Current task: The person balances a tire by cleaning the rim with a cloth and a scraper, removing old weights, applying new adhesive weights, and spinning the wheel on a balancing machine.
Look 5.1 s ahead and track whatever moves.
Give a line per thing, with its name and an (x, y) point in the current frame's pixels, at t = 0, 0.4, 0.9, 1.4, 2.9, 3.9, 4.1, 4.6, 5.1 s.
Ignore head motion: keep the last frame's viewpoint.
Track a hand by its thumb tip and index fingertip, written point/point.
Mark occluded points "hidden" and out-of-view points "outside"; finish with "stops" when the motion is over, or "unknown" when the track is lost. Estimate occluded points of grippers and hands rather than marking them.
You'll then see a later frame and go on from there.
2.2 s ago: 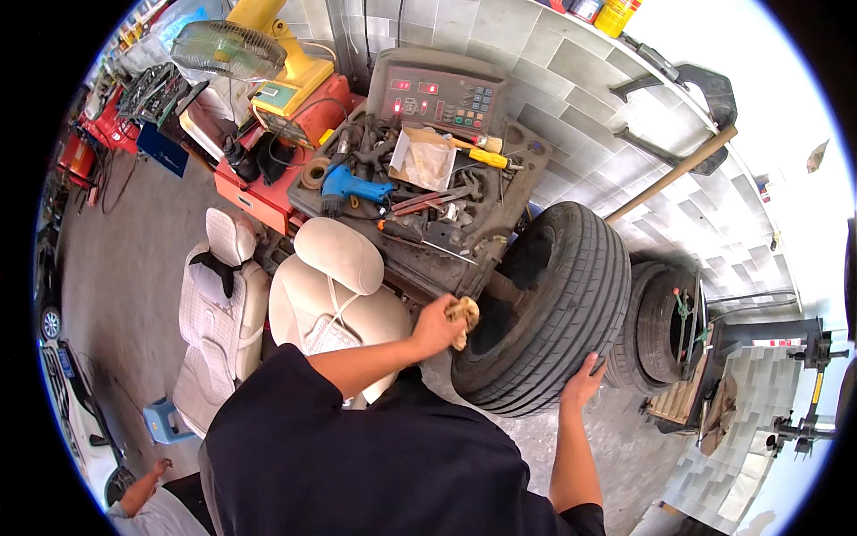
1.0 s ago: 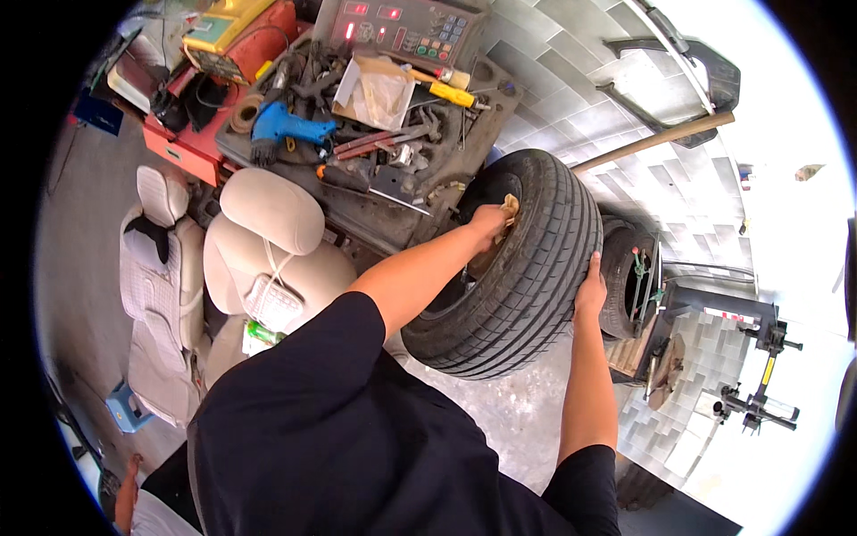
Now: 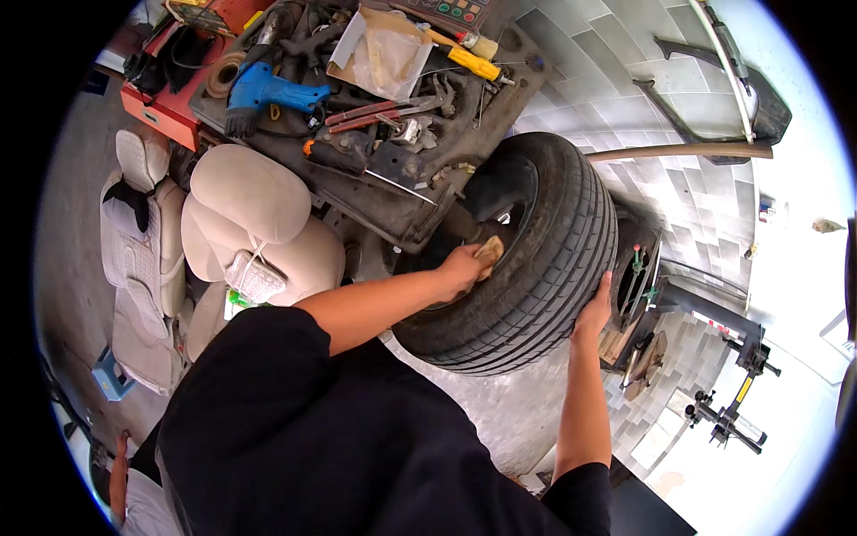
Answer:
black car tire on rim: (509, 255) (511, 256) (511, 254) (518, 250) (524, 252) (521, 254) (520, 252) (519, 251) (527, 255)
crumpled tan cloth: (490, 252) (509, 231) (517, 214) (529, 207) (538, 194) (507, 257) (536, 209) (534, 198) (559, 213)
left hand: (498, 254)/(499, 258) (519, 231)/(509, 247) (523, 215)/(512, 235) (522, 213)/(508, 234) (521, 199)/(510, 219) (493, 255)/(477, 272) (519, 207)/(504, 226) (521, 200)/(508, 217) (514, 215)/(501, 216)

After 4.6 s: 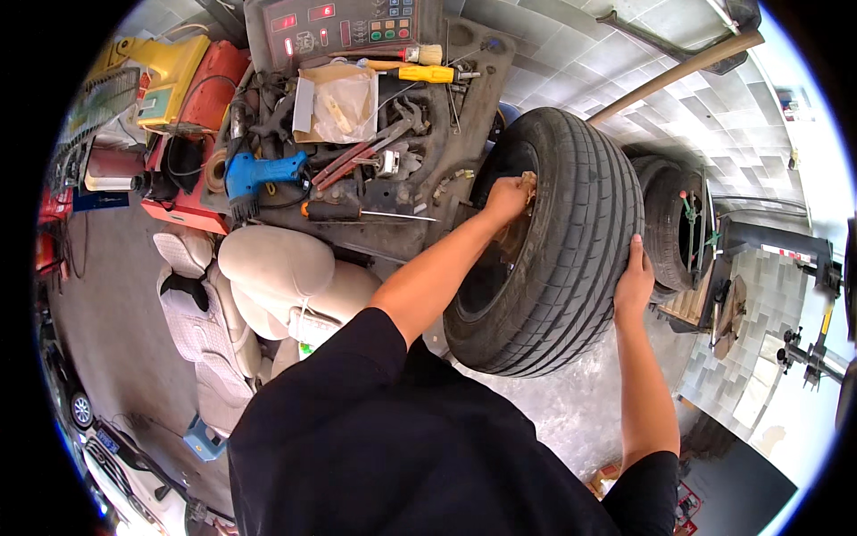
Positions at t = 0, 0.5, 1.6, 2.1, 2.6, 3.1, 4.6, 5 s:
crumpled tan cloth: (528, 186) (530, 199) (335, 187) stops
small metal wheel weight: hidden hidden hidden hidden (431, 140) (495, 164) (418, 245) (426, 273)
left hand: (534, 190)/(528, 211) (524, 208)/(514, 212) (411, 153)/(414, 153) (412, 156)/(411, 153) (432, 143)/(430, 137) (475, 173)/(482, 161) (391, 259)/(389, 263) (401, 288)/(403, 295)
right hand: (642, 239)/(637, 248) (641, 241)/(638, 252) (640, 243)/(640, 257) (638, 244)/(640, 257) (638, 245)/(640, 258) (637, 245)/(639, 260) (646, 241)/(660, 239) (450, 294)/(442, 263)

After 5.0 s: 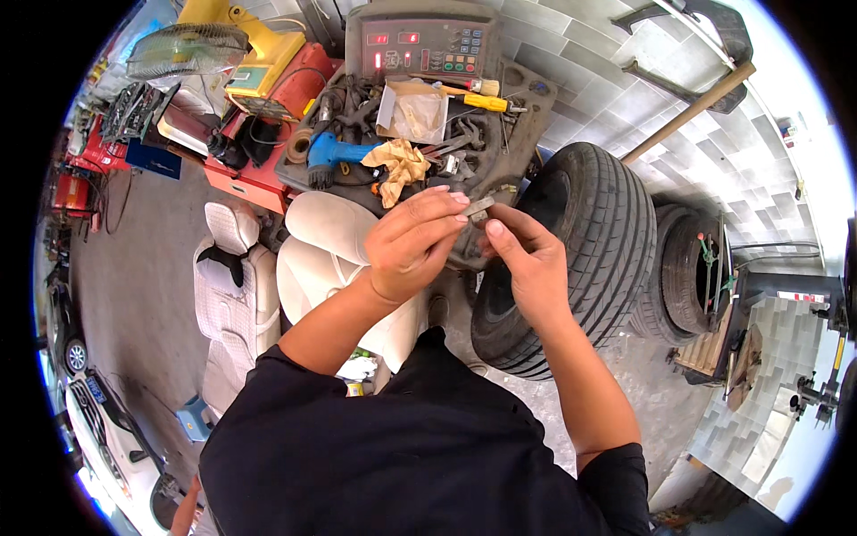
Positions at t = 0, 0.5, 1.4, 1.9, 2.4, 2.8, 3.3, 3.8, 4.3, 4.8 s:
small metal wheel weight: (478, 206) (517, 308) (400, 343) (370, 350) (375, 343) (391, 331) (430, 302) (547, 222) (553, 206) (565, 214)
wheel weight hammer pliers: (451, 145) (451, 145) (451, 145) (459, 152) (462, 149) (482, 111) (620, 131) (688, 292) (680, 283) (663, 241)
left hand: (457, 221)/(460, 217) (510, 336)/(521, 283) (402, 349)/(403, 333) (377, 355)/(375, 347) (382, 347)/(380, 342) (391, 333)/(393, 326) (437, 313)/(441, 300) (546, 223)/(545, 223) (550, 208)/(552, 210) (563, 217)/(561, 217)
right hand: (494, 227)/(488, 213) (538, 306)/(529, 311) (467, 188)/(470, 182) (461, 140)/(469, 155) (466, 134)/(469, 143) (503, 91)/(498, 96) (605, 95)/(591, 101) (682, 258)/(681, 262) (668, 274)/(661, 270) (654, 243)/(662, 246)

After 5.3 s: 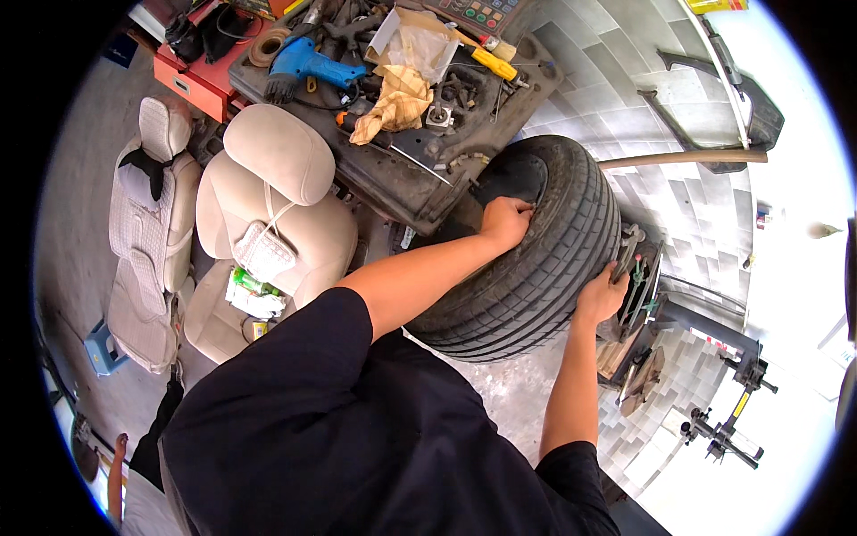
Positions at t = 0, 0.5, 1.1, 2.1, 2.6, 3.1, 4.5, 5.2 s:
wheel weight hammer pliers: (623, 261) (623, 260) (622, 257) (622, 260) (623, 262) (622, 261) (561, 191) (545, 193)
left hand: (531, 212)/(529, 206) (527, 212)/(528, 206) (526, 212)/(527, 206) (523, 213)/(527, 206) (526, 215)/(530, 207) (527, 216)/(530, 207) (527, 217)/(535, 201) (524, 218)/(528, 184)
right hand: (616, 264)/(617, 269) (615, 264)/(619, 269) (613, 265)/(619, 271) (613, 266)/(615, 271) (614, 265)/(620, 271) (615, 265)/(620, 269) (599, 227)/(604, 214) (590, 212)/(574, 192)

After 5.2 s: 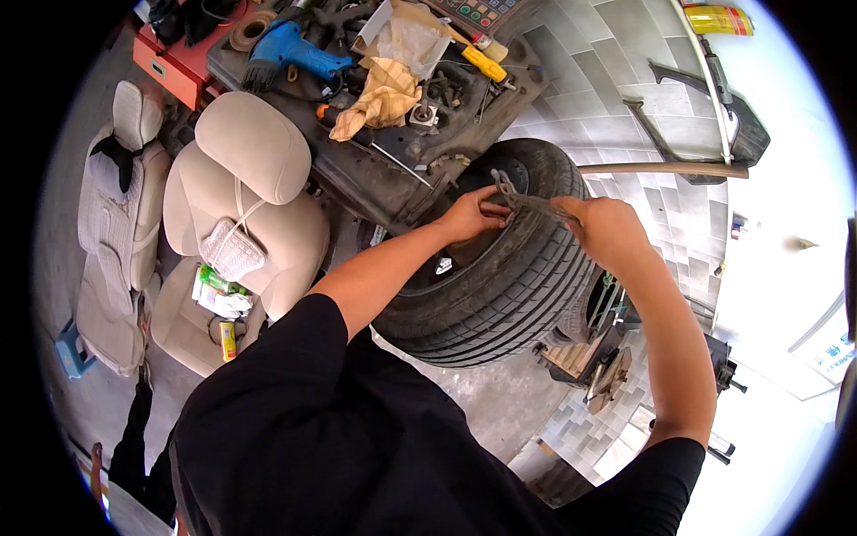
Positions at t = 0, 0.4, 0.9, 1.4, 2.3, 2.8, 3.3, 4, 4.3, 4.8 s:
wheel weight hammer pliers: (533, 204) (517, 197) (515, 206) (512, 197) (534, 163) (594, 213) (592, 212) (480, 138) (461, 114) (456, 123)
left hand: (503, 224)/(508, 189) (503, 225)/(508, 189) (504, 227)/(507, 192) (504, 226)/(508, 201) (503, 228)/(512, 196) (502, 228)/(519, 201) (500, 225)/(515, 200) (380, 232)/(384, 220) (330, 239)/(336, 224) (465, 3)/outside
right hand: (574, 223)/(560, 202) (563, 220)/(548, 204) (565, 222)/(547, 206) (561, 216)/(543, 194) (577, 198)/(564, 169) (588, 253)/(605, 239) (581, 253)/(598, 240) (478, 154)/(489, 146) (450, 134)/(460, 127) (511, 252)/(519, 237)

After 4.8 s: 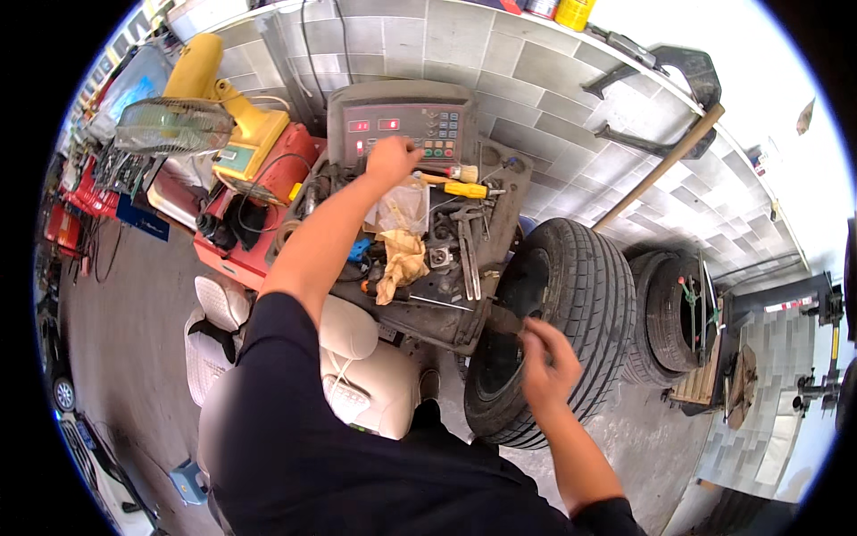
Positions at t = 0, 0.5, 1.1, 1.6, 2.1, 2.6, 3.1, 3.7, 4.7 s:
left hand: (423, 155)/(413, 154) (434, 152)/(419, 146) (449, 146)/(428, 147) (450, 297)/(435, 311) (365, 498)/(360, 497) (430, 496)/(428, 494) (372, 514)/(364, 508) (421, 496)/(419, 494) (413, 499)/(410, 499)
right hand: (536, 339)/(539, 324) outside (581, 527)/(581, 524) (577, 500)/(574, 497) (578, 499)/(575, 499) (576, 494)/(574, 491) (565, 505)/(561, 502) (571, 505)/(567, 504) (589, 520)/(596, 511)

